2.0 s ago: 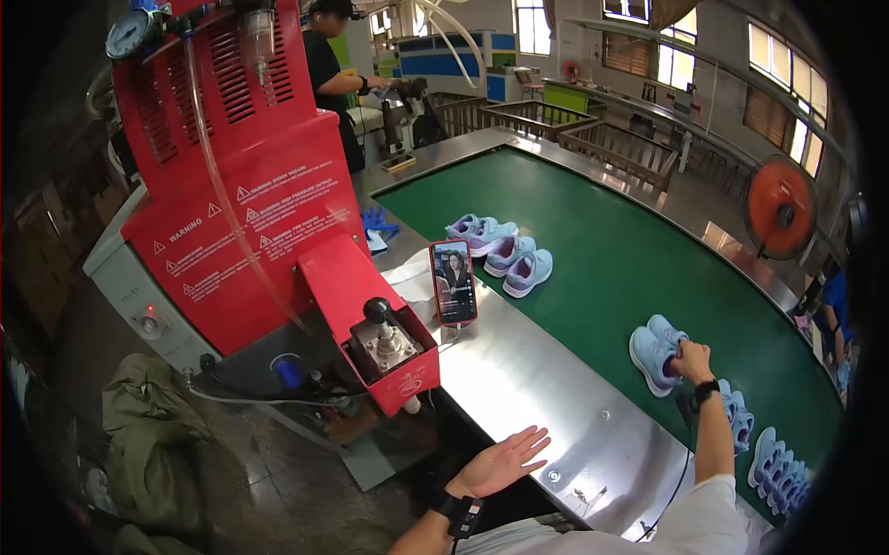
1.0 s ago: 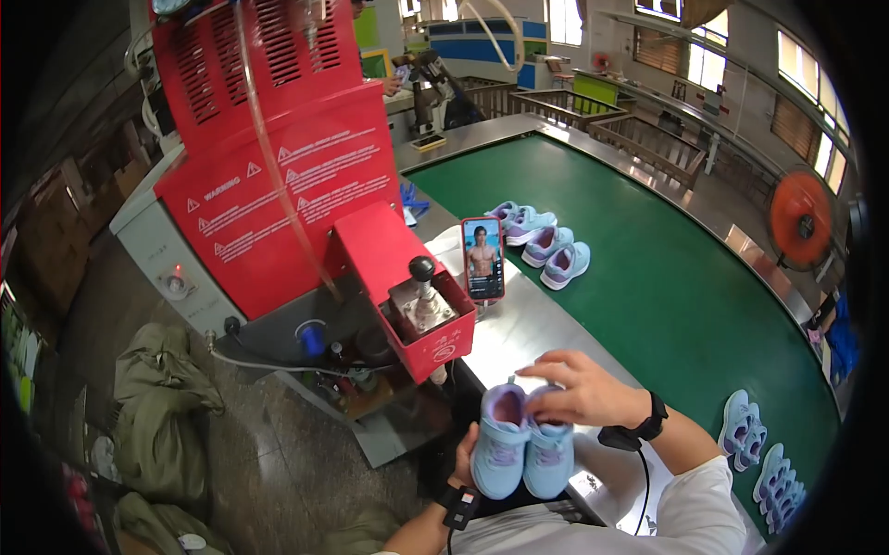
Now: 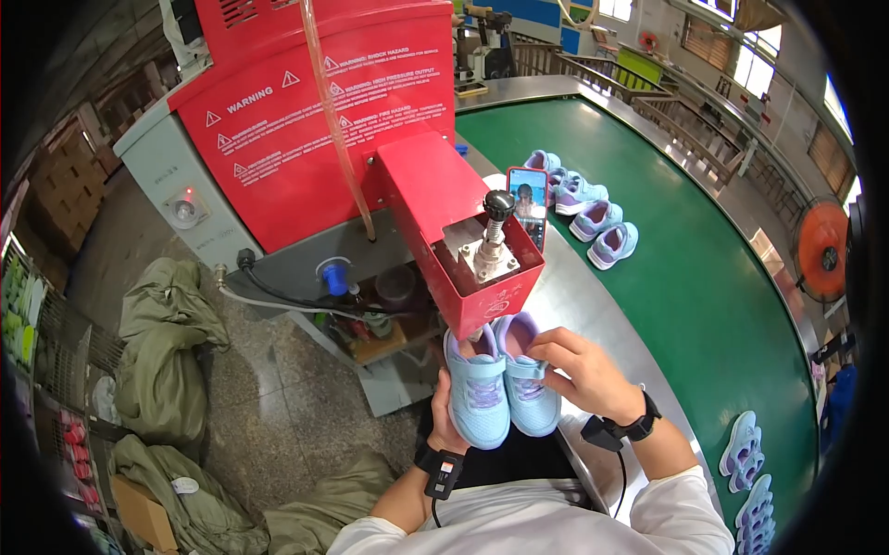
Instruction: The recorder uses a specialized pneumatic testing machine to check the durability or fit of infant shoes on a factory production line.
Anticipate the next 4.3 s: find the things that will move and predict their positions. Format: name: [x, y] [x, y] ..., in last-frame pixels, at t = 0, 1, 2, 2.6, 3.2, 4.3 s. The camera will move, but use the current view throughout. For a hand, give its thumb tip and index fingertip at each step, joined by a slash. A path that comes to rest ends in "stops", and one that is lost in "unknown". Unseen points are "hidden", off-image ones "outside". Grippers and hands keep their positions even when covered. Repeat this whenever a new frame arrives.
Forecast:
pair of light blue infant shoes: [501, 380] [546, 425] [794, 419] stops
left hand: [437, 369]/[478, 354] [426, 381]/[467, 371] [553, 371]/[572, 379] [592, 380]/[588, 378] [606, 373]/[594, 380] [611, 380]/[602, 372]
right hand: [539, 379]/[532, 358] [537, 397]/[517, 381] [723, 381]/[720, 383] [643, 363]/[636, 367] [637, 369]/[631, 371] [627, 380]/[621, 380]

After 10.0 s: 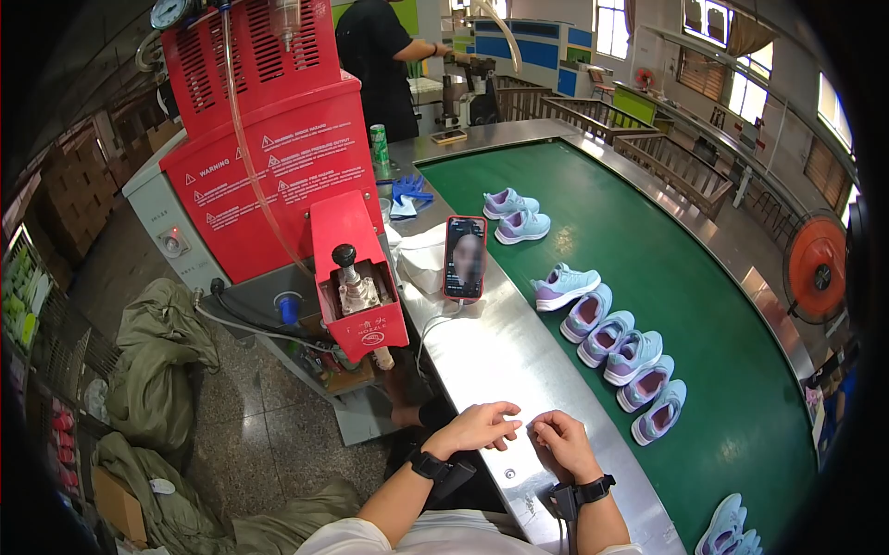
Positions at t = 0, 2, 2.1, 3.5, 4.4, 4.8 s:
pair of light blue infant shoes: [653, 398] [653, 398] [653, 398] [653, 398] [653, 398] [657, 420]
right hand: [538, 426]/[534, 426] [529, 411]/[526, 412] [531, 412]/[527, 413] [530, 418]/[526, 419] [679, 425]/[680, 441] [687, 453]/[697, 458]

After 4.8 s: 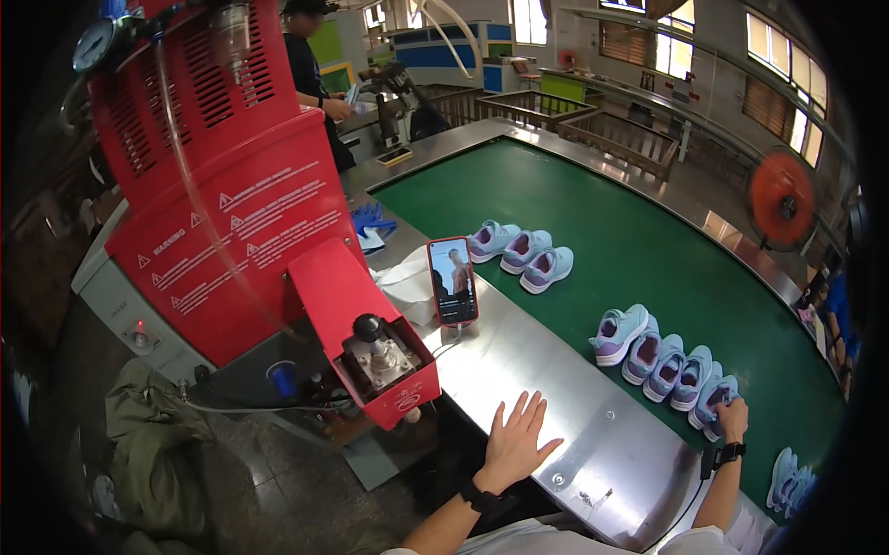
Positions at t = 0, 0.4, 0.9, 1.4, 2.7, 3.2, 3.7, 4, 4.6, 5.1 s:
pair of light blue infant shoes: [714, 402] [722, 346] [474, 492] [434, 468] [401, 471] [434, 480] [731, 379] [765, 419] [759, 484] [759, 484]
pair of light blue infant shoes: [678, 373] [678, 373] [678, 373] [678, 373] [678, 373] [678, 373] [678, 373] [678, 373] [718, 422] [674, 372]
left hand: [560, 439]/[542, 402] [515, 414]/[535, 413] [431, 466]/[470, 457] [395, 448]/[431, 430] [342, 446]/[373, 421] [384, 453]/[419, 438] [533, 426]/[569, 431] [541, 420]/[567, 424] [535, 443]/[564, 438] [539, 448]/[567, 440]
right hand: [720, 407]/[729, 409] [734, 369]/[737, 360] [515, 465]/[504, 446] [476, 466]/[467, 443] [431, 474]/[423, 447] [466, 460]/[448, 443] [745, 396]/[746, 393] [770, 425]/[773, 428] [718, 422]/[727, 425] [676, 370]/[686, 371]

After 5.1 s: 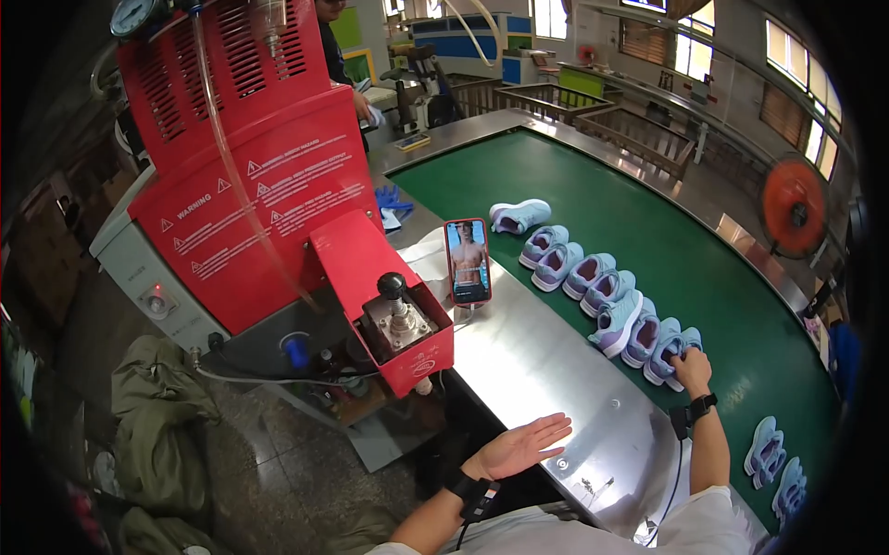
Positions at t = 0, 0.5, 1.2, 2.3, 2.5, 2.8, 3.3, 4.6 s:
pair of light blue infant shoes: [672, 354] [682, 381] [590, 425] [435, 425] [442, 431] [424, 436] [403, 445] [730, 471]
left hand: [534, 422]/[563, 417] [535, 419]/[563, 417] [513, 407]/[568, 412] [397, 414]/[434, 401] [405, 430]/[440, 415] [390, 433]/[417, 415] [363, 448]/[398, 426] [515, 391]/[541, 392]
right hand: [675, 358]/[685, 361] [691, 395]/[698, 400] [634, 414]/[626, 407] [496, 411]/[485, 391] [502, 423]/[488, 404] [472, 432]/[457, 411] [453, 446]/[439, 423] [701, 367]/[705, 371]

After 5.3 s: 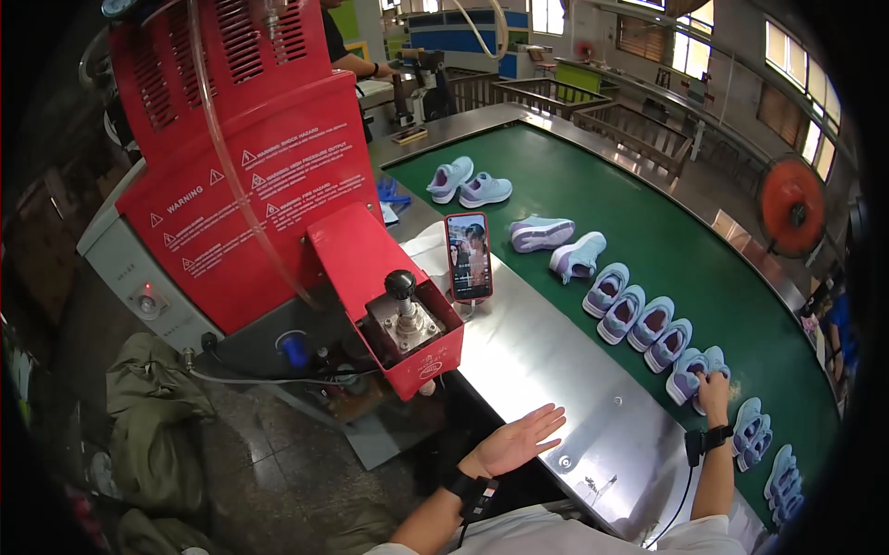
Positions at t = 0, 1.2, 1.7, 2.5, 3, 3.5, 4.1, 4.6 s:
pair of light blue infant shoes: [697, 376] [680, 358] [483, 450] [479, 439] [433, 448] [457, 456] [748, 395] [755, 436]
right hand: [701, 381]/[709, 376] [705, 379]/[704, 368] [516, 455]/[510, 423] [511, 439]/[504, 416] [461, 449]/[458, 418] [497, 433]/[481, 421] [753, 411]/[756, 416] [716, 372]/[725, 378]

